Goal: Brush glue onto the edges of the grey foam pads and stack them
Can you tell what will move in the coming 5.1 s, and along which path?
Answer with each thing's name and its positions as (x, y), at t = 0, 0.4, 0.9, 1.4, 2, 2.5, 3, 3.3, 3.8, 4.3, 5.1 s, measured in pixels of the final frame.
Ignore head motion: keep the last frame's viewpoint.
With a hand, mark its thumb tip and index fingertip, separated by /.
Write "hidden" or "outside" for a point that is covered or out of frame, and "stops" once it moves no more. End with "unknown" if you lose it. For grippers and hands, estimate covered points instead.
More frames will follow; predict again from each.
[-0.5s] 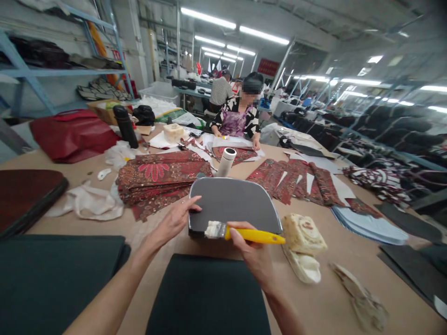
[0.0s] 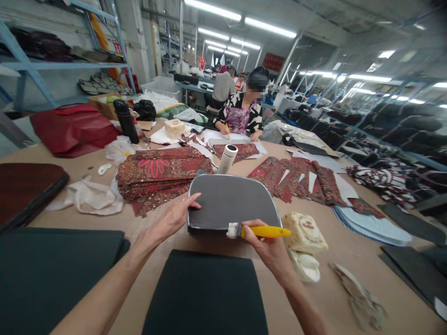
yellow-handled glue brush: (258, 231) (327, 241) (251, 228) (304, 230) (328, 236) outside outside outside outside outside outside
grey foam pad: (233, 202) (233, 202) (233, 202) (233, 202) (251, 198) (271, 260) (231, 311) (219, 322) (216, 315) (213, 318) (212, 318)
left hand: (185, 208)/(201, 196) (188, 206)/(200, 194) (186, 208)/(200, 195) (201, 224)/(212, 204) (207, 192)/(201, 187) (196, 306)/(135, 259) outside/(176, 282) outside/(152, 278) (163, 325)/(149, 276) stops
right hand: (244, 228)/(240, 229) (302, 229)/(299, 232) (242, 221)/(239, 227) (291, 220)/(290, 233) (299, 241)/(308, 222) (311, 323)/(308, 288) outside/(294, 323) outside/(283, 327) outside/(278, 311) outside/(273, 309) outside/(270, 307)

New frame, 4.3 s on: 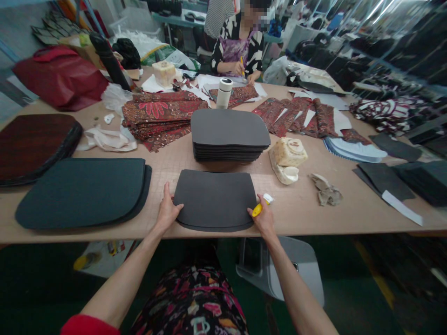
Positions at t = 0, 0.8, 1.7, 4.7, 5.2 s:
left hand: (184, 204)/(167, 183) (184, 203)/(168, 183) (209, 224)/(215, 214) unknown
right hand: (250, 208)/(257, 195) (250, 209)/(255, 194) (251, 208)/(256, 194) (255, 199)/(252, 197) (254, 198)/(252, 193)

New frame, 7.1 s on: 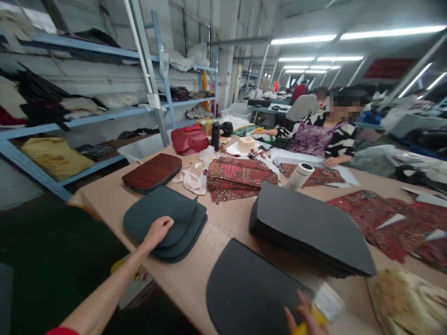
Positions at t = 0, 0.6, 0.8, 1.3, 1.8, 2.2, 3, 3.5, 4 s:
yellow-handled glue brush: (316, 316) (291, 290) outside (419, 284) (279, 202) (276, 188) (387, 202) (405, 243) (341, 183)
dark green fabric panel: (161, 214) (236, 276) (252, 297) (252, 281) stops
left hand: (174, 221)/(174, 227) (230, 267)/(237, 258) (235, 285)/(244, 272) (287, 256)/(296, 240) (301, 240)/(308, 236) (303, 238)/(309, 229) (293, 233)/(306, 228) stops
right hand: (286, 303)/(293, 308) (271, 280)/(279, 278) (307, 319)/(313, 318) (408, 272)/(376, 253) (270, 198)/(269, 201) (269, 182)/(268, 187) (365, 193)/(364, 201) (392, 234)/(382, 238) (335, 180)/(328, 185)

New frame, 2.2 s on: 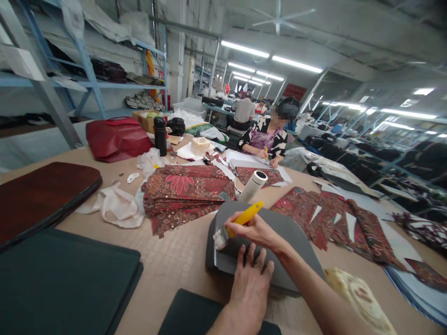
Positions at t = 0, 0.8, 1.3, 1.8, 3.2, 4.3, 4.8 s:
yellow-handled glue brush: (238, 223) (331, 216) (355, 264) (299, 203) (265, 283) (418, 332) (342, 299)
left hand: (270, 279)/(274, 262) (258, 269)/(270, 260) (255, 263)/(269, 257) (255, 269)/(268, 259) (222, 240)/(236, 227) (221, 263)/(236, 234) (220, 259)/(233, 231)
right hand: (229, 217)/(228, 220) (314, 209)/(313, 215) (346, 258)/(335, 258) (294, 200)/(287, 205) (253, 278)/(247, 279) (390, 308)/(384, 322) (341, 291)/(333, 297)

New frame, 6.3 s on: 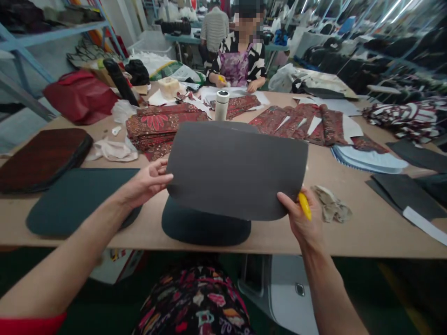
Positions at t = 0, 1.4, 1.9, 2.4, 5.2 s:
yellow-handled glue brush: (304, 201) (250, 215) stops
grey foam pad: (236, 171) (203, 211) (204, 212) (203, 212) (205, 208)
left hand: (174, 175)/(176, 161) (169, 216)/(157, 195) (168, 219)/(156, 197) (167, 221)/(157, 196) unknown
right hand: (279, 194)/(286, 184) (237, 218)/(246, 204) (237, 218)/(246, 204) (237, 217)/(246, 203) (241, 217)/(241, 208)

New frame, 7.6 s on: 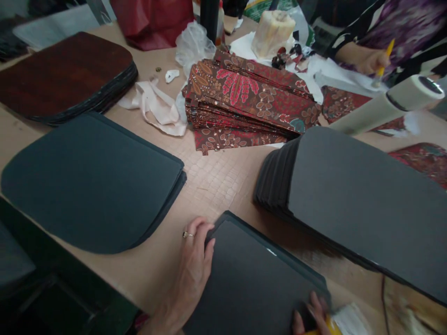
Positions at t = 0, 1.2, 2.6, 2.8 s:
yellow-handled glue brush: (334, 327) (314, 320) outside outside
left hand: (206, 238)/(215, 228) (232, 241)/(240, 224) (237, 271)/(248, 249) (126, 228)/(125, 208)
right hand: (293, 312)/(299, 307) (294, 307)/(299, 293) outside/(320, 307) outside/(312, 323)

